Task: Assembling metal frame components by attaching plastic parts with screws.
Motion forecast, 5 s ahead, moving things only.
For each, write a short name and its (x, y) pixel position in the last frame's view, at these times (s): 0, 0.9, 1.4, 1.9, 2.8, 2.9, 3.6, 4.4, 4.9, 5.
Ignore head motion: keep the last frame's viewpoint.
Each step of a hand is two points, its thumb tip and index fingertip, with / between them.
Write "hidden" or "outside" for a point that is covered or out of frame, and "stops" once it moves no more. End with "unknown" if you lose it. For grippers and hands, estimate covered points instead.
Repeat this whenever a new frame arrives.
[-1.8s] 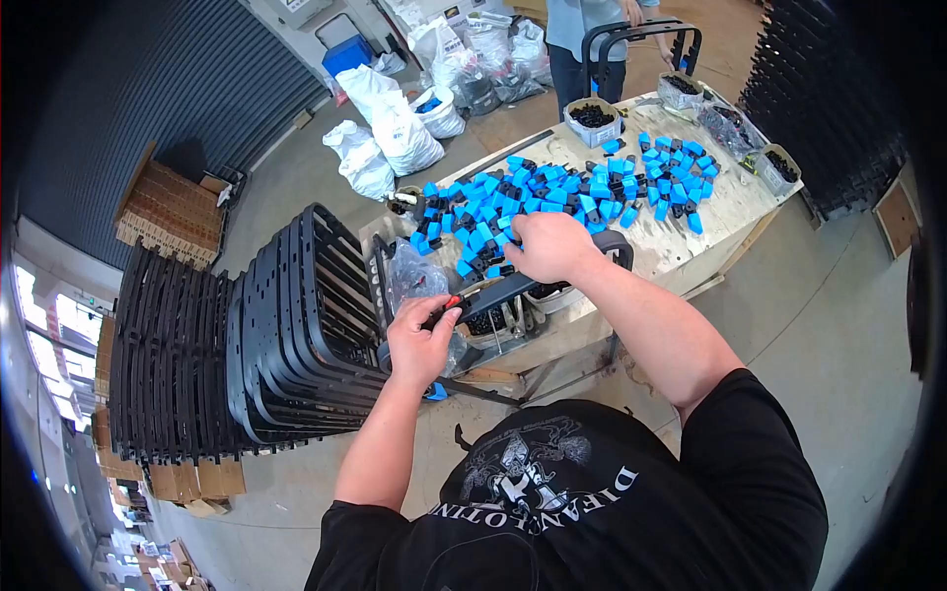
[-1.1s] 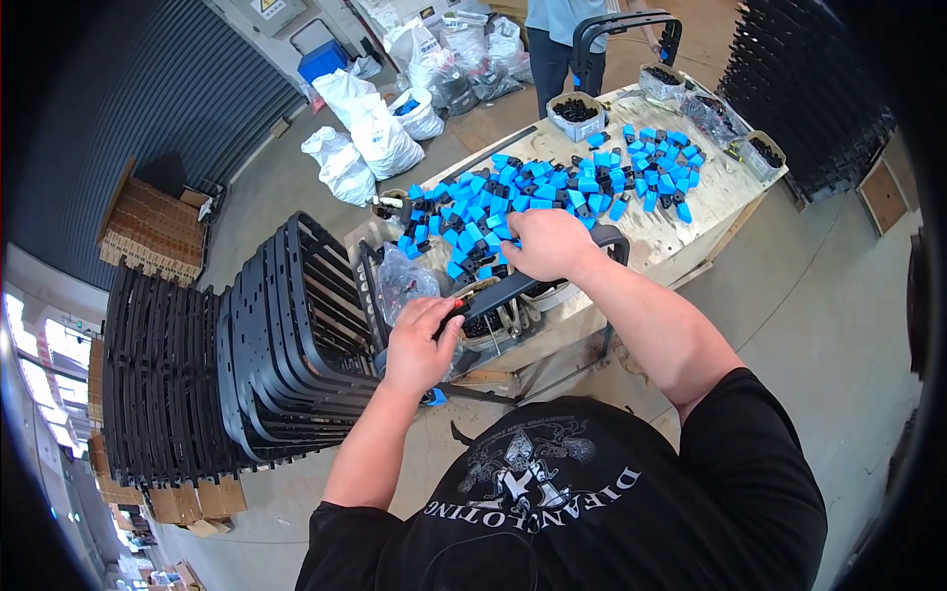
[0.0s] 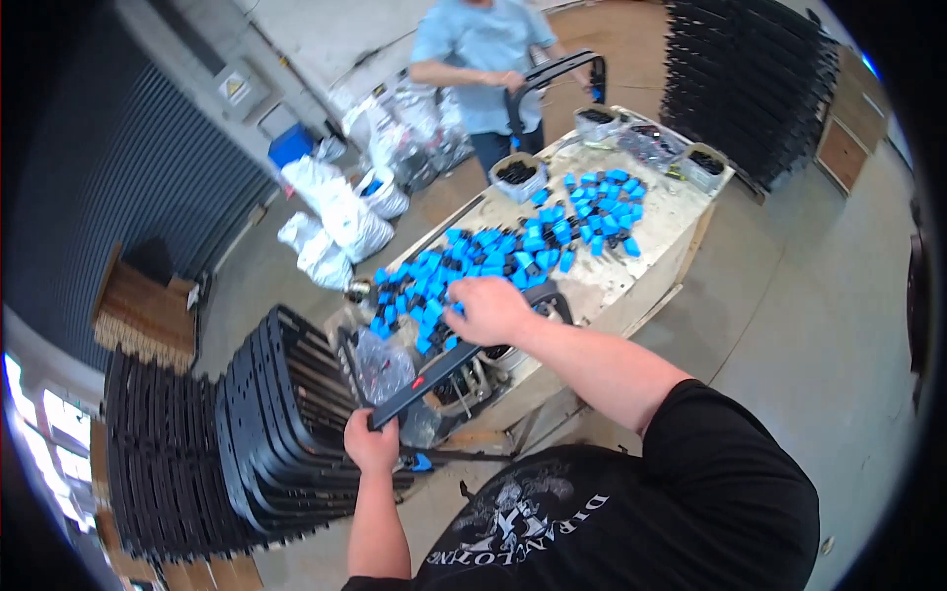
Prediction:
black U-shaped metal frame with red button: (441, 369) (503, 401) (638, 279) (717, 176) (687, 183) stops
red plastic button: (419, 383) (456, 434) (640, 280) (723, 176) (707, 149) (707, 149) hidden hidden hidden hidden
left hand: (390, 419)/(373, 415) (398, 470)/(391, 473) (571, 352)/(555, 350) (693, 219)/(687, 221) (584, 422)/(577, 429) (571, 459)/(564, 465) (509, 577)/(512, 577) outside (252, 512)/(243, 511) (240, 498)/(228, 496)
right hand: (451, 313)/(462, 304) (590, 331)/(592, 332) (736, 194)/(726, 210) (788, 346)/(787, 354) (709, 342)/(711, 346) (704, 354)/(708, 357) (529, 419)/(536, 413) (438, 483)/(444, 477) (474, 473)/(478, 470) (479, 480)/(485, 480)

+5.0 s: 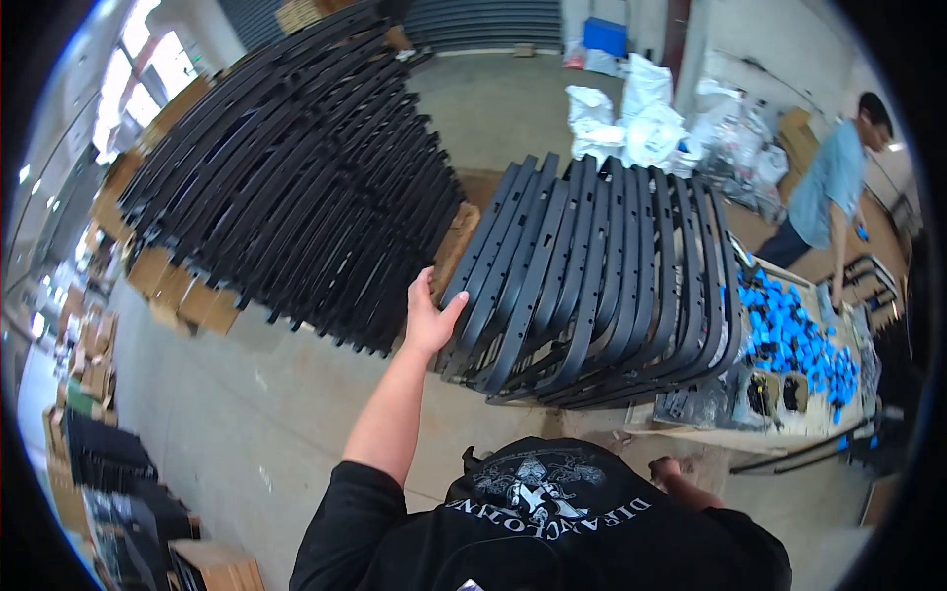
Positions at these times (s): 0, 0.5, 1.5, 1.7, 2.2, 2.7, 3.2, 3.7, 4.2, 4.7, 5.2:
black U-shaped metal frame: (479, 236) (453, 206) (341, 490) (348, 523) (370, 585) outside (677, 587) (749, 517) (782, 433) (778, 416) (772, 446)
left hand: (463, 297)/(435, 273) (425, 262)/(422, 261) (381, 552)/(387, 562) (407, 558)/(420, 564) outside outside outside (703, 545)/(710, 535) (752, 446)/(756, 434) (749, 420)/(751, 406) (726, 450)/(728, 431)
right hand: (646, 473)/(647, 476) (613, 525)/(617, 527) (631, 470)/(631, 467) (567, 509)/(567, 499) outside (614, 563)/(622, 533) (733, 545)/(741, 543) (806, 513)/(813, 516) (826, 448)/(830, 445) (827, 431)/(831, 425) (823, 457)/(829, 454)

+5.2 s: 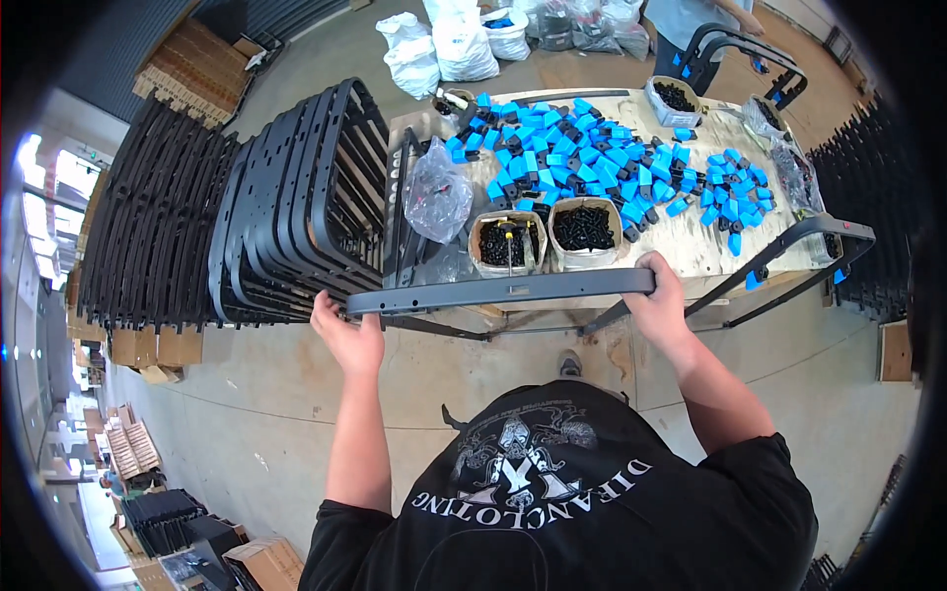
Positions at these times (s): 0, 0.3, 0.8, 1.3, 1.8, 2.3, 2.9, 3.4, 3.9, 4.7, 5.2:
black U-shaped metal frame: (503, 290) (464, 324) (336, 434) (348, 446) (401, 453) (509, 373) (520, 242) (537, 240) stops
left hand: (366, 313)/(331, 295) (436, 400)/(417, 385) (410, 504)/(389, 477) (379, 542)/(361, 512) (336, 504)/(319, 499) (390, 395)/(374, 406) (401, 265)/(389, 257) (416, 259)/(406, 252) (450, 245)/(431, 206) (480, 221)/(459, 223) (483, 218)/(461, 228)
right hand: (626, 286)/(639, 279) (579, 349)/(600, 324) (413, 498)/(426, 463) (491, 419)/(503, 378) (502, 383)/(499, 370) (634, 337)/(647, 327) (637, 243)/(650, 240) (660, 241)/(669, 230) (617, 301)/(628, 294) (567, 242)/(569, 240) (568, 242)/(573, 239)

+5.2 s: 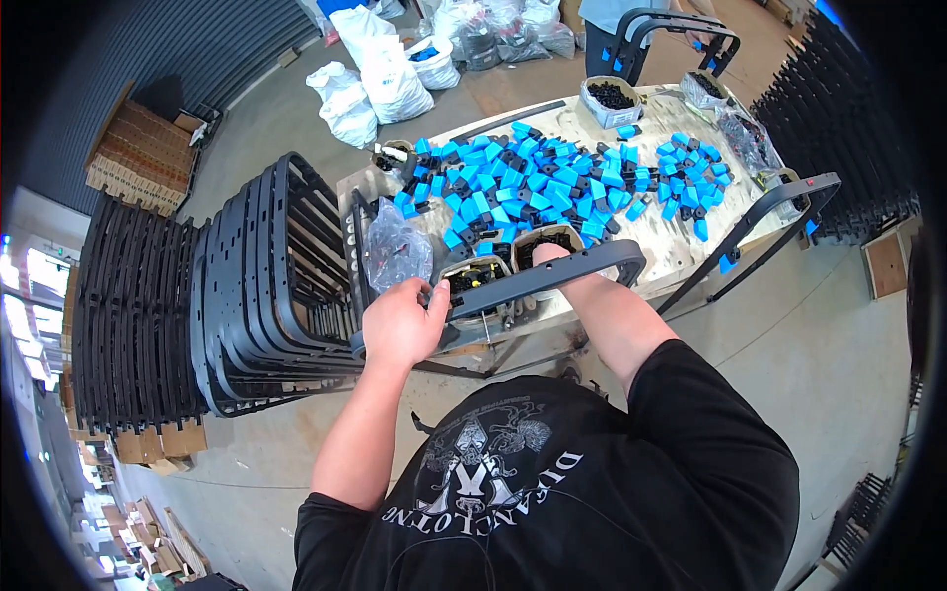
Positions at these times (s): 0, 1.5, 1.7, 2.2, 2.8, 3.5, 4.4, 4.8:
handful of black screws: hidden (561, 314) (576, 331) (617, 371) (621, 363) (611, 359) (624, 360) (644, 334)
blue and black plastic part: hidden hidden hidden hidden hidden hidden (449, 247) (552, 305)
left hand: (441, 289)/(422, 300) (427, 342)/(414, 335) (463, 361)/(459, 352) (478, 302)/(473, 299) (459, 289)/(456, 289) (499, 231)/(471, 214) (447, 243)/(446, 233) (548, 328)/(555, 307)
right hand: (532, 273)/(536, 269) (557, 302)/(551, 302) (578, 321)/(562, 326) (615, 355)/(611, 356) (616, 348)/(613, 352) (604, 340)/(600, 352) (620, 343)/(616, 349) (635, 321)/(629, 326)

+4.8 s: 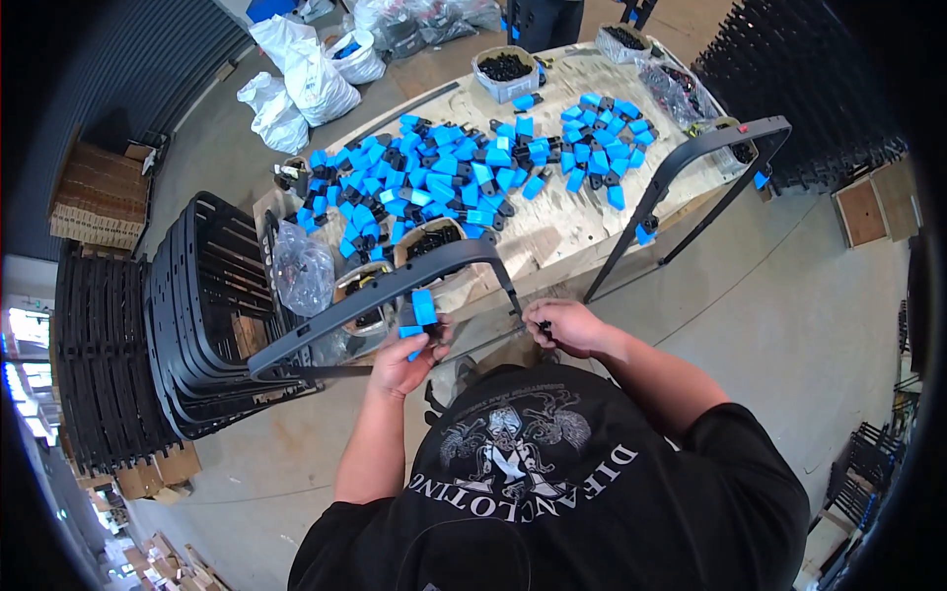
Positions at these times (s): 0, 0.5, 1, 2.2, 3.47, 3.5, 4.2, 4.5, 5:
handful of black screws: (545, 328) (558, 316) (539, 320) (545, 314) (537, 297) (537, 297) (537, 302) (538, 305) (539, 311)
blue and black plastic part: (425, 310) (475, 310) (519, 325) (511, 334) (519, 314) (519, 314) (518, 309) (518, 311) (515, 293)
blue and black plastic part: (410, 334) (464, 334) (484, 339) (489, 330) (500, 324) (500, 324) (498, 326) (497, 322) (486, 331)
left hand: (419, 336)/(433, 311) (477, 316)/(474, 307) (509, 348)/(506, 316) (520, 330)/(503, 319) (524, 318)/(516, 308) (524, 317)/(516, 307) (519, 316)/(511, 309) (518, 317)/(511, 309) (513, 329)/(501, 325)
right hand: (533, 314)/(527, 320) (548, 305)/(542, 310) (521, 300)/(521, 318) (537, 298)/(526, 307) (529, 281)/(521, 284) (529, 280)/(520, 284) (520, 279)/(526, 291) (511, 281)/(518, 302) (538, 270)/(521, 303)

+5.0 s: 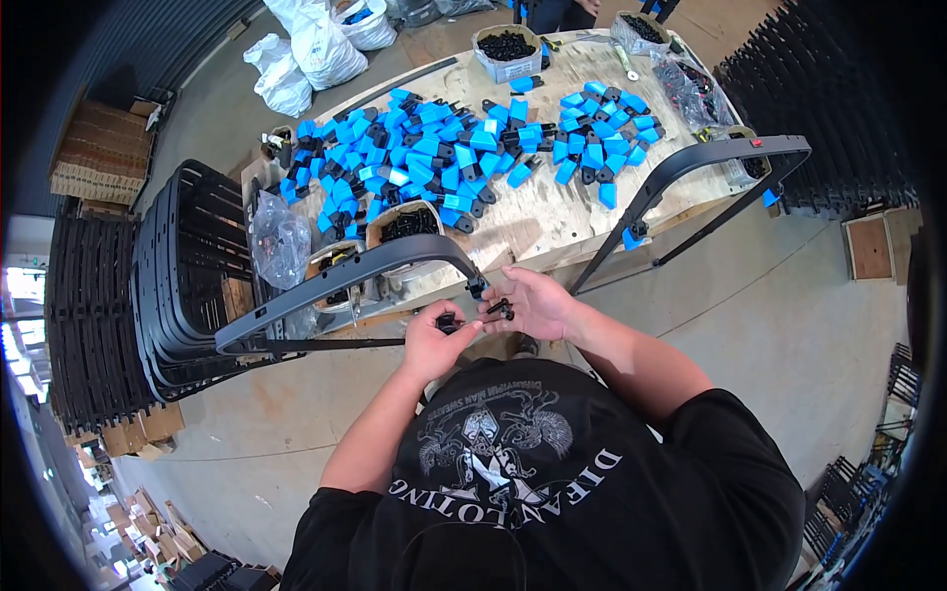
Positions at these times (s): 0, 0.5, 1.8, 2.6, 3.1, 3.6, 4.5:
handful of black screws: (502, 309) hidden hidden hidden (482, 337) (354, 377) hidden
blue and black plastic part: (445, 324) hidden (437, 301) (455, 325) (388, 352) (322, 379) (310, 385)
left hand: (473, 324)/(462, 319) (487, 338)/(492, 323) (460, 295)/(457, 293) (463, 285)/(467, 294) (473, 351)/(466, 328) (333, 380)/(337, 375) (277, 368)/(281, 361)
right hand: (506, 266)/(485, 299) (482, 278)/(465, 307) (481, 291)/(491, 282) (481, 291)/(491, 282) (469, 302)/(466, 323) (341, 354)/(337, 372) (309, 391)/(313, 389)

